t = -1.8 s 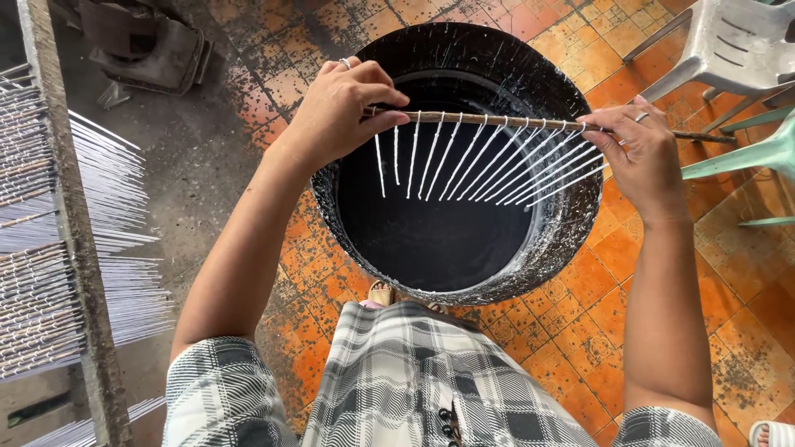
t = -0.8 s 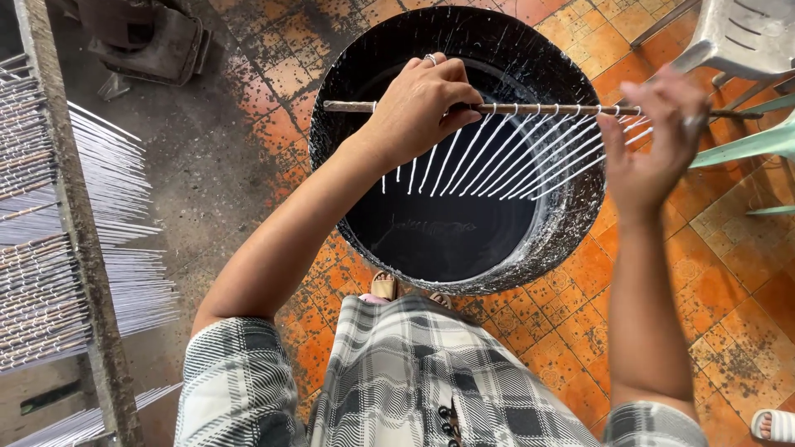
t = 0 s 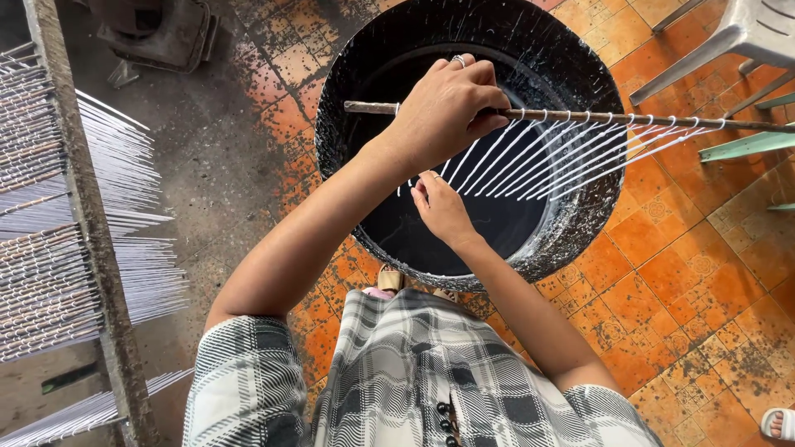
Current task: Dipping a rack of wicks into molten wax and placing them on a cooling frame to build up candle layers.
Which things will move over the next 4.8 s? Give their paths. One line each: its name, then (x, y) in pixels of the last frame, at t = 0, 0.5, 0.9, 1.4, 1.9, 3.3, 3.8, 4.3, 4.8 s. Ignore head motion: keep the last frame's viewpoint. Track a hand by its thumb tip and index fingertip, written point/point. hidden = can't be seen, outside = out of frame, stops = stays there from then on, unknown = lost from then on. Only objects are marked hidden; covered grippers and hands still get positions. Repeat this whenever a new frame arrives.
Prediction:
wooden rod with hanging white wicks: (547, 129) (548, 122) (525, 86) (482, 164) (467, 197) (495, 124) (521, 111) (517, 118) (482, 134)
left hand: (508, 122)/(505, 112) (507, 114)/(505, 108) (488, 82)/(489, 76) (449, 169)/(449, 164) (438, 202)/(435, 196) (464, 123)/(460, 114) (484, 100)/(476, 88) (485, 109)/(475, 94) (448, 142)/(442, 132)
right hand: (414, 190)/(420, 194) (424, 225)/(425, 208) (482, 251)/(489, 257) (485, 233)/(491, 238) (485, 219)/(491, 224) (528, 155)/(537, 137) (554, 107)/(554, 85) (550, 111)/(549, 93) (495, 140)/(497, 131)

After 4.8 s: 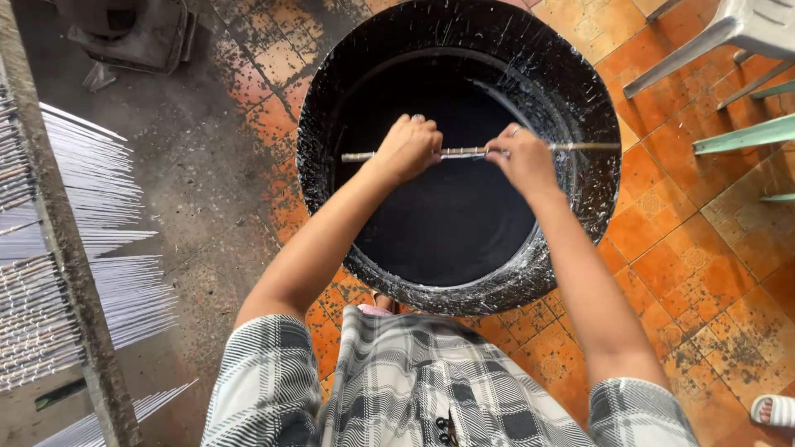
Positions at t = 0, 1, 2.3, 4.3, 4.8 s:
wooden rod with hanging white wicks: (475, 153) (453, 193) (483, 195) hidden outside
left hand: (439, 162)/(433, 151) (423, 200)/(420, 194) (444, 168)/(437, 161) outside outside
right hand: (489, 158)/(490, 149) (484, 227)/(487, 212) (555, 162)/(555, 151) unknown

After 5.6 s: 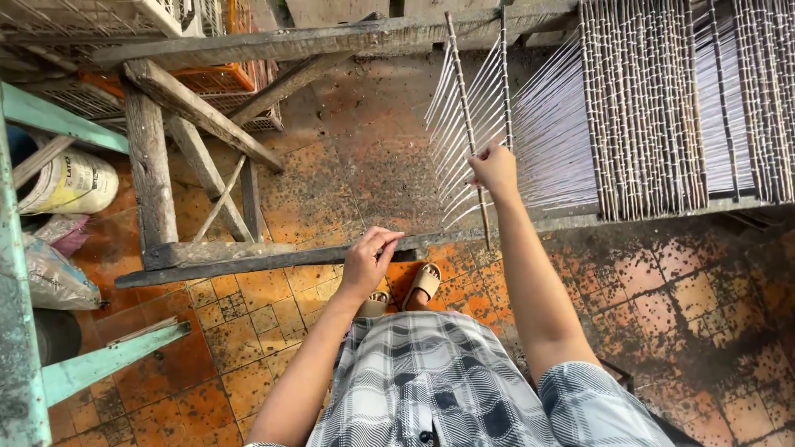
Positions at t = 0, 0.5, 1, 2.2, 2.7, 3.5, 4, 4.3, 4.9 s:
wooden rod with hanging white wicks: (467, 130) (483, 118) (488, 120) (509, 111) (509, 111) (509, 111) (509, 111) hidden hidden
wooden rod with hanging white wicks: (593, 109) (593, 109) (593, 109) (622, 92) outside outside outside outside outside
left hand: (396, 242)/(403, 237) (418, 229)/(425, 224) (424, 221)/(432, 217) (517, 189)/(525, 187) (603, 136)/(615, 131) outside outside outside outside
right hand: (470, 164)/(475, 166) (479, 160)/(481, 160) (481, 153)/(484, 154) (591, 203)/(600, 200) (788, 261)/(791, 261) outside outside unknown

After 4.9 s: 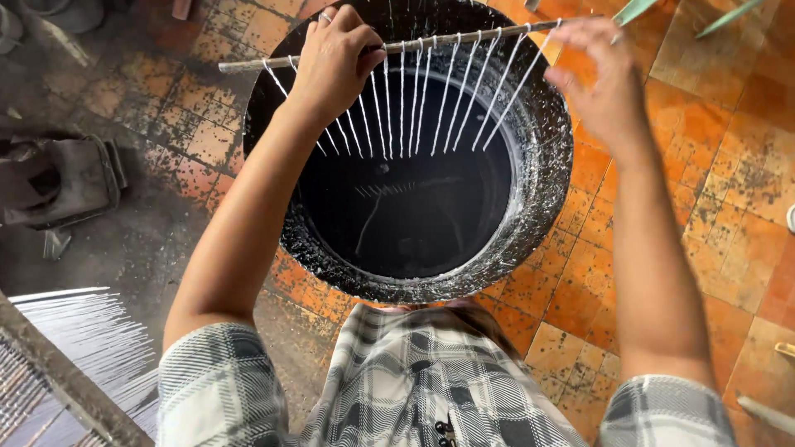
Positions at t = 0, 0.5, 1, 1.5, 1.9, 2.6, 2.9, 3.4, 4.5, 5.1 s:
wooden rod with hanging white wicks: (397, 65) (422, 142) (432, 177) (422, 175) (422, 171) (418, 143) (425, 114) (488, 153) (456, 180) (427, 179)
left hand: (385, 52)/(377, 48) (403, 159)/(399, 153) (407, 194)/(404, 189) (407, 191)/(404, 186) (407, 185)/(403, 181) (403, 159)/(398, 153) (410, 126)/(403, 119) (456, 129)/(441, 122) (384, 202)/(381, 198) (377, 186)/(376, 178)
right hand: (546, 66)/(554, 35) (482, 206)/(480, 192) (461, 225)/(460, 213) (454, 224)/(455, 213) (453, 221)/(453, 211) (455, 228)/(453, 218) (497, 130)/(496, 112) (525, 126)/(508, 102) (502, 141)/(487, 121) (482, 140)/(466, 122)

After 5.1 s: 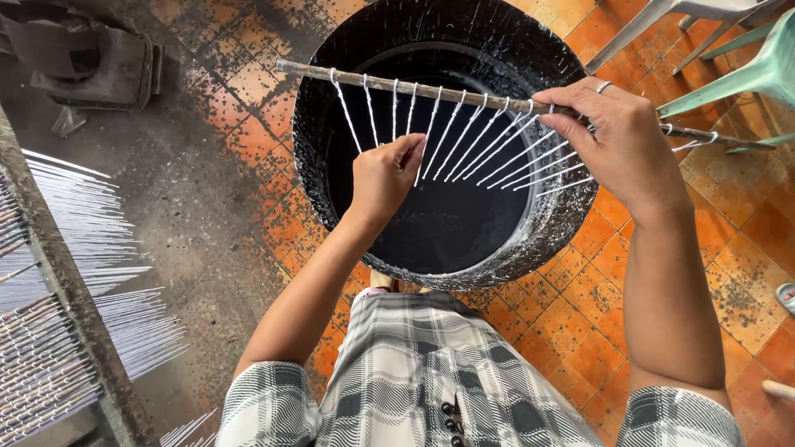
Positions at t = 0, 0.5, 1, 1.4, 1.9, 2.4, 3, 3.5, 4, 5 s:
wooden rod with hanging white wicks: (497, 117) (485, 119) (498, 117) (482, 86) (460, 97) (445, 163) (436, 170) (437, 160) (452, 118) (484, 113)
left hand: (422, 144)/(423, 137) (420, 266)/(392, 278) (499, 121)/(508, 97) (474, 81)/(469, 73) (451, 101)/(449, 91) (434, 166)/(432, 160) (427, 173)/(425, 169) (427, 162)/(425, 158) (443, 121)/(440, 111) (473, 115)/(467, 101)
right hand: (541, 119)/(535, 97) (527, 121)/(522, 99) (516, 116)/(511, 102) (508, 81)/(500, 65) (477, 191)/(482, 168) (450, 233)/(453, 215) (447, 227)/(449, 210) (452, 226)/(454, 209) (492, 148)/(499, 124) (518, 109)/(515, 98)

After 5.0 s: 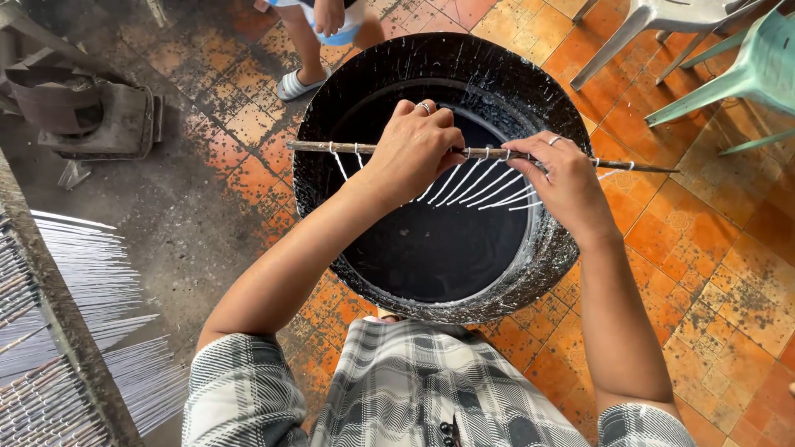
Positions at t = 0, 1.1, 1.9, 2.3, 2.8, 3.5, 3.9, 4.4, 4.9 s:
wooden rod with hanging white wicks: (475, 161) (435, 180) (431, 210) (430, 211) (439, 176) (480, 167) (490, 167) (492, 160) (504, 161)
left hand: (464, 163)/(458, 151) (426, 184)/(423, 179) (416, 214)/(414, 211) (417, 214)/(417, 210) (427, 177)/(425, 170) (471, 163)/(443, 162) (469, 161)/(458, 153) (438, 289)/(443, 292) (480, 160)/(487, 162)
right hand: (507, 158)/(503, 146) (449, 248)/(449, 231) (433, 257)/(433, 246) (434, 254)/(435, 242) (473, 187)/(474, 161) (518, 162)/(508, 146) (541, 166)/(534, 148) (543, 157)/(536, 138) (542, 157)/(539, 140)

